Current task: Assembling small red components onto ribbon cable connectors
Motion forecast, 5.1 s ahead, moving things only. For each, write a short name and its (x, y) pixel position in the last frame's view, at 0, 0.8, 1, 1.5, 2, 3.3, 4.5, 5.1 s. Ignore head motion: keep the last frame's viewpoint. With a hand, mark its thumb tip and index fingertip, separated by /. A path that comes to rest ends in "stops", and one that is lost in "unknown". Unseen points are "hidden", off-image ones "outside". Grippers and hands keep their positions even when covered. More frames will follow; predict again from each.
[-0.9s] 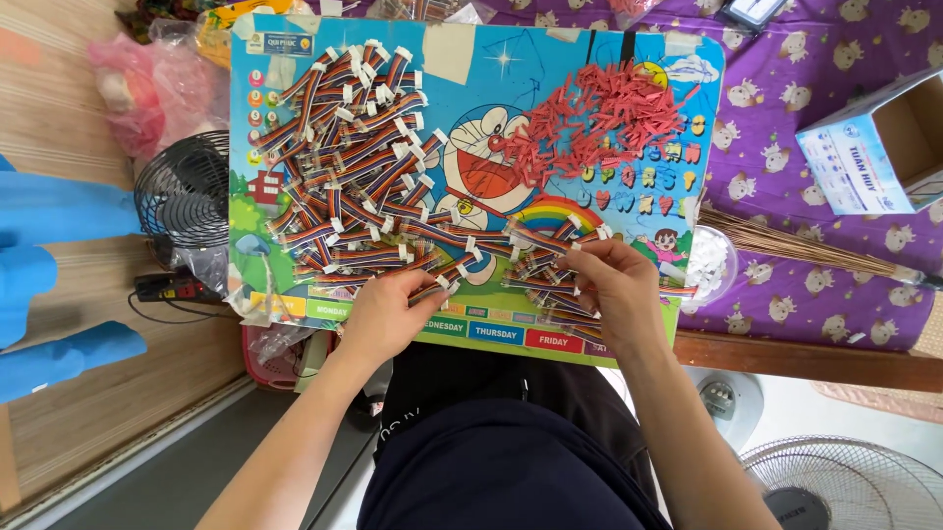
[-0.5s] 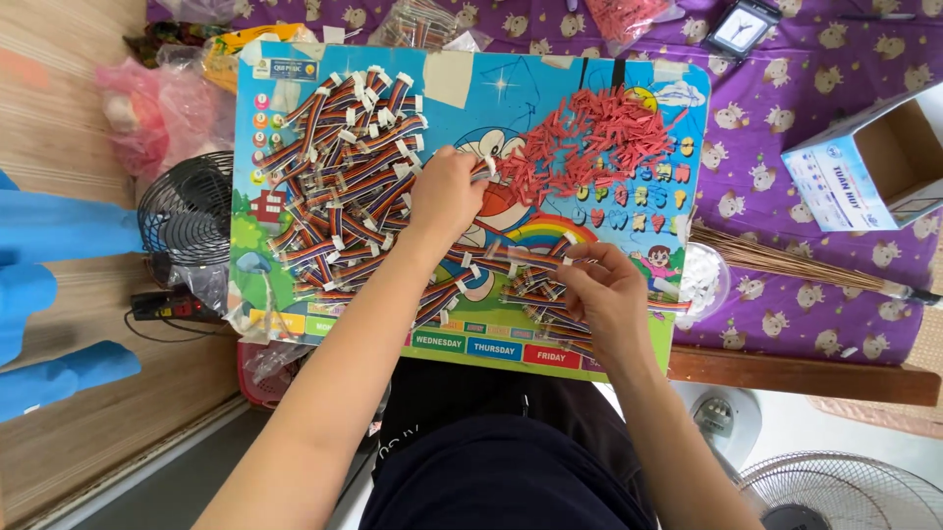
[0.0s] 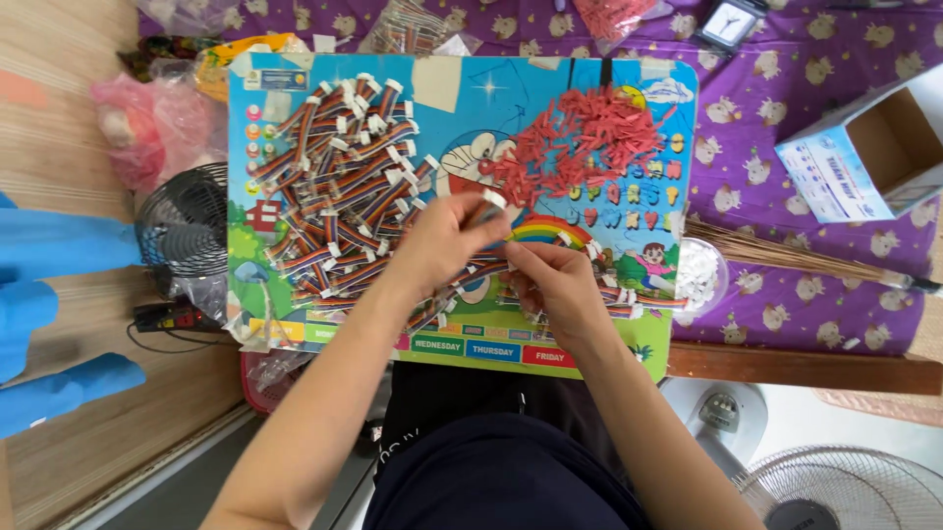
multicolored ribbon cable with white connector: (480, 212) (463, 272) (466, 277) (479, 280) (500, 289) hidden hidden hidden
left hand: (516, 228)/(510, 227) (489, 283)/(493, 264) (491, 286)/(497, 264) (495, 286)/(504, 261) (493, 304)/(512, 283) (570, 335)/(559, 236) (505, 211)/(491, 206) (518, 220)/(505, 225)
right hand: (511, 248)/(503, 252) (506, 281)/(506, 249) (502, 287)/(500, 277) (511, 288)/(506, 279) (510, 299)/(506, 288) (637, 280)/(670, 257) (519, 252)/(519, 238) (510, 226)/(507, 225)

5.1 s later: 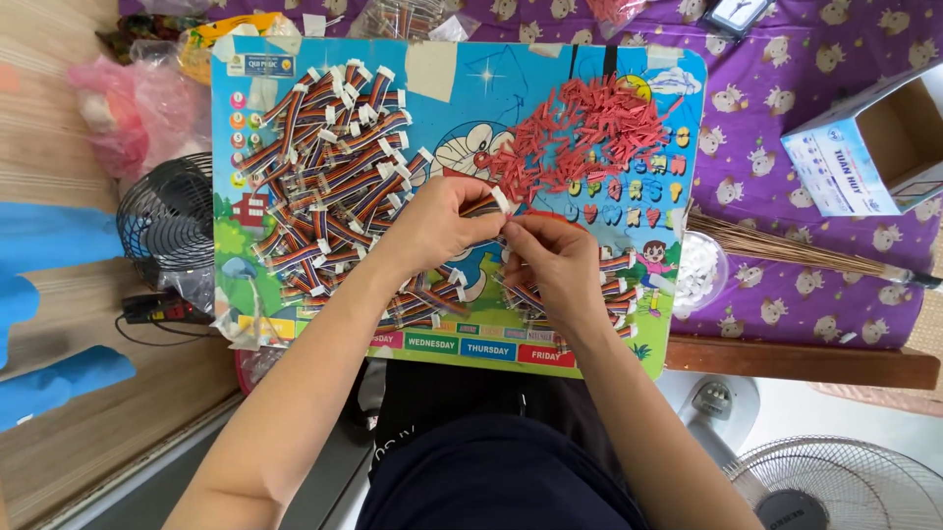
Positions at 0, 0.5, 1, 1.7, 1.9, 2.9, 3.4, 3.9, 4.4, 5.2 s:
multicolored ribbon cable with white connector: (483, 205) (484, 230) (484, 267) (488, 272) (498, 288) hidden hidden hidden hidden hidden
multicolored ribbon cable with white connector: hidden hidden hidden hidden hidden (504, 221) (518, 202) (513, 249) (505, 264) (486, 249)
small red sleeve: (510, 218) (513, 234) (513, 262) hidden hidden hidden hidden hidden hidden hidden
left hand: (516, 222)/(502, 226) (512, 249)/(521, 233) (509, 272)/(516, 258) (489, 280)/(507, 256) (499, 290)/(510, 265) (515, 242)/(507, 231) (528, 214)/(526, 205) (515, 252)/(533, 242) (502, 271)/(531, 235) (512, 267)/(531, 218)
right hand: (507, 228)/(504, 225) (520, 242)/(514, 235) (516, 267)/(508, 261) (518, 272)/(512, 266) (508, 282)/(501, 274) (536, 254)/(532, 243) (537, 236)/(534, 230) (537, 252)/(538, 223) (531, 262)/(549, 218) (529, 264)/(544, 221)

